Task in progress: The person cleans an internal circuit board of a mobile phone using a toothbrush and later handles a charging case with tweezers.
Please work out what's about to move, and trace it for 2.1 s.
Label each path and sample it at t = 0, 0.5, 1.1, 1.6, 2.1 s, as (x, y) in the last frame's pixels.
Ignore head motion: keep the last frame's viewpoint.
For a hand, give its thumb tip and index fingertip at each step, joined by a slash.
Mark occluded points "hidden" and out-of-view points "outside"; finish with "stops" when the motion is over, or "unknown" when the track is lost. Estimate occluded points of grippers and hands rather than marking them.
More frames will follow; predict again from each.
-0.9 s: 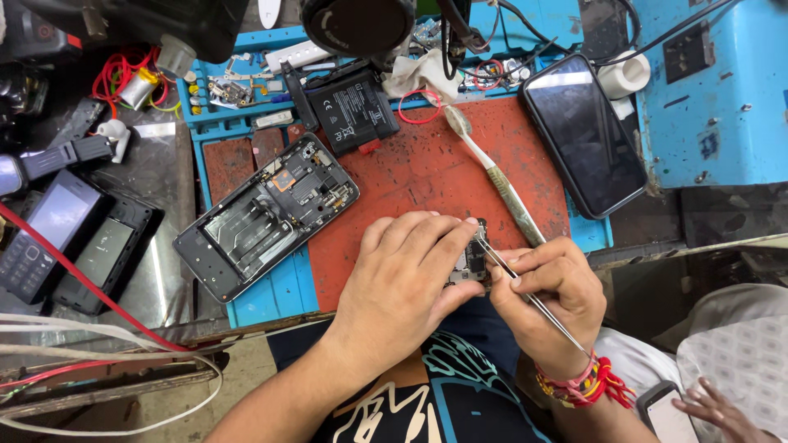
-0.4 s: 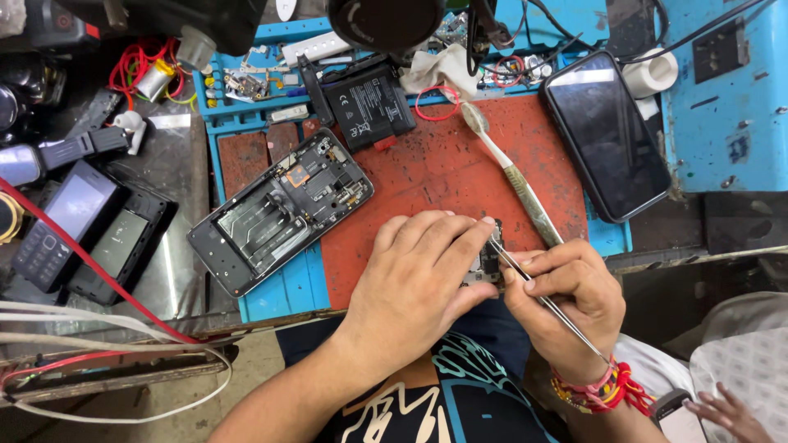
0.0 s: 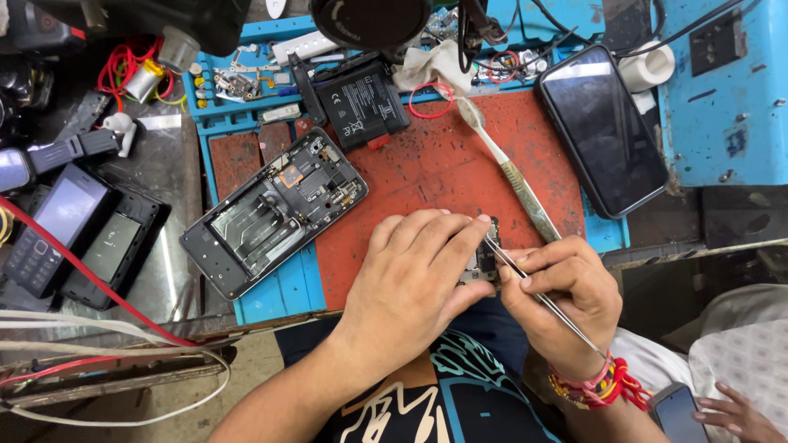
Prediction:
metal tweezers: (543, 298) (549, 295) (551, 296) (576, 306) (728, 285)
left hand: (487, 294)/(483, 220) (488, 294)/(486, 220) (487, 295)/(486, 218) (485, 295)/(483, 237) unknown
right hand: (503, 274)/(528, 286) (513, 271)/(537, 281) (514, 268)/(538, 276) (557, 282)/(566, 279) (751, 280)/(717, 273)

